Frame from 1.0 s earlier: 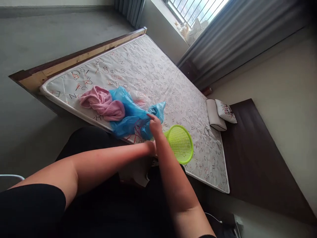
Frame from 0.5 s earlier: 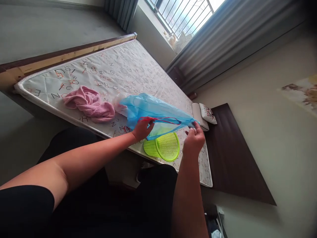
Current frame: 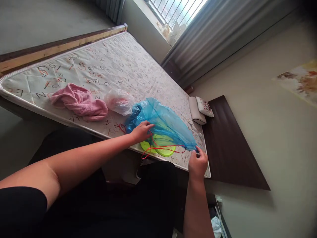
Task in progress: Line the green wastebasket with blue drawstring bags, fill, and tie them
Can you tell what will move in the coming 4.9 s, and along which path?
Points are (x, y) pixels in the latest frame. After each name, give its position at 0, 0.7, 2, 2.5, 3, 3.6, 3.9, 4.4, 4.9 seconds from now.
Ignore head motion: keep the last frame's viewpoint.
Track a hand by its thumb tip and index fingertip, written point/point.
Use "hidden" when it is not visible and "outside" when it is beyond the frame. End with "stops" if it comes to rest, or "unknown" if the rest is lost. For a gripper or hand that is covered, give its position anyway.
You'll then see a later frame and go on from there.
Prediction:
blue drawstring bag: (164, 126) (158, 129) (161, 139) (164, 133) (162, 144) (159, 142) (157, 142) (152, 147) (151, 147)
left hand: (152, 133)/(154, 127) (151, 125)/(154, 114) unknown
right hand: (194, 150)/(196, 146) (161, 130)/(160, 125) (156, 140)/(156, 139) (185, 137)/(185, 136) (178, 150)/(178, 151) (177, 140)/(179, 140) (174, 140)/(174, 138) (169, 137)/(168, 138) (169, 137)/(168, 137)

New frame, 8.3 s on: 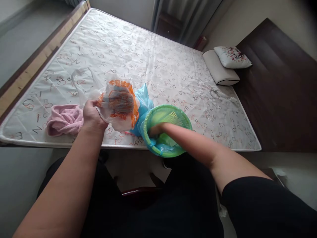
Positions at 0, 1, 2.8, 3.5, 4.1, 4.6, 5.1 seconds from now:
green mesh wastebasket: (167, 130) (179, 133) (167, 126) (170, 128) (173, 129) (179, 128) (175, 126)
blue drawstring bag: (166, 133) (180, 134) (163, 125) (162, 125) (162, 125) (163, 122) (162, 121)
white plastic bag with orange contents: (117, 104) (168, 116) (172, 131) stops
left hand: (99, 98)/(103, 93) (152, 101)/(151, 102) (144, 122)/(140, 119) (136, 120)/(132, 110) (139, 115)/(135, 118) (134, 109)/(138, 111) (144, 112)/(145, 111)
right hand: (150, 137)/(150, 135) (210, 126)/(210, 118) (185, 126)/(181, 128) unknown

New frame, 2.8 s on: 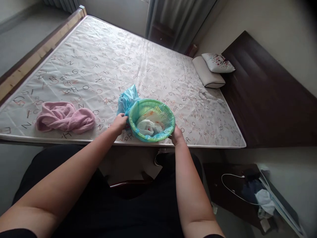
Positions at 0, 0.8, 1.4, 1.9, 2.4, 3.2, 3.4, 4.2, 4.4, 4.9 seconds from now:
green mesh wastebasket: (152, 121) (152, 121) (153, 120) (155, 117) (149, 113) stops
blue drawstring bag: (151, 122) (150, 121) (148, 121) (149, 117) (148, 117) (148, 118) (150, 120) (149, 120) (149, 114) (150, 115)
left hand: (133, 118)/(129, 116) (124, 115)/(121, 107) (126, 111)/(122, 113) (122, 106)/(125, 107) (129, 107)/(131, 106) (126, 98)/(128, 108) (116, 93)/(120, 101) (119, 73)/(118, 57) (114, 66)/(109, 44) (132, 81)/(140, 84)

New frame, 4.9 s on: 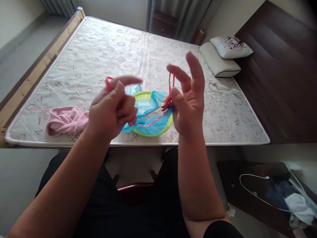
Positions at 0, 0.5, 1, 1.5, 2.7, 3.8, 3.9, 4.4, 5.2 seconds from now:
blue drawstring bag: (150, 116) (149, 117) (149, 122) (151, 119) (149, 123) (150, 123) (151, 124) (150, 121) (143, 123)
left hand: (124, 77)/(134, 80) (134, 104)/(131, 119) (127, 92)/(130, 121) (143, 107)/(145, 112) (159, 121)/(154, 130) (151, 109)/(145, 117) (151, 110)/(146, 118) (147, 106)/(144, 113) (144, 111)/(142, 116)
right hand: (173, 85)/(189, 50) (221, 86)/(212, 72) (147, 106)/(142, 94) (157, 94)/(157, 97) (156, 90)/(155, 79) (149, 111)/(145, 105) (147, 115)/(143, 114) (150, 111)/(153, 117) (145, 115)/(142, 113)

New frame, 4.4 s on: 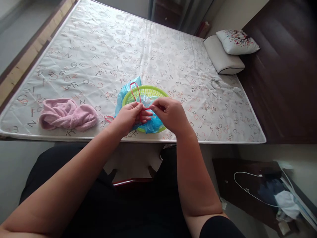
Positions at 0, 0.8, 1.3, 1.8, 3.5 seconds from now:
blue drawstring bag: (150, 117) (143, 119) (148, 119) (150, 116) (116, 95)
left hand: (148, 101)/(144, 109) (145, 106)/(141, 112) (148, 113)/(149, 116) (147, 112)/(146, 117) (142, 117)/(140, 114)
right hand: (151, 107)/(154, 113) (146, 111)/(142, 109) (147, 102)/(145, 113) (169, 91)/(167, 94) (144, 112)/(133, 107)

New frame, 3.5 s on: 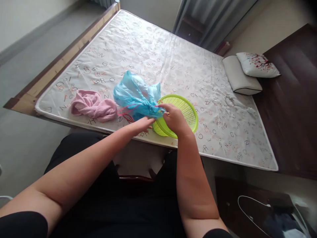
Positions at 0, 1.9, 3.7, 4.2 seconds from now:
blue drawstring bag: (136, 95) (122, 92) stops
pink towel: (93, 106) (176, 118) (88, 106) (88, 106)
left hand: (160, 118)/(157, 115) (166, 117)/(163, 98) unknown
right hand: (164, 114)/(156, 108) (189, 115)/(188, 111) (122, 97)/(124, 95) (152, 126)/(158, 117)

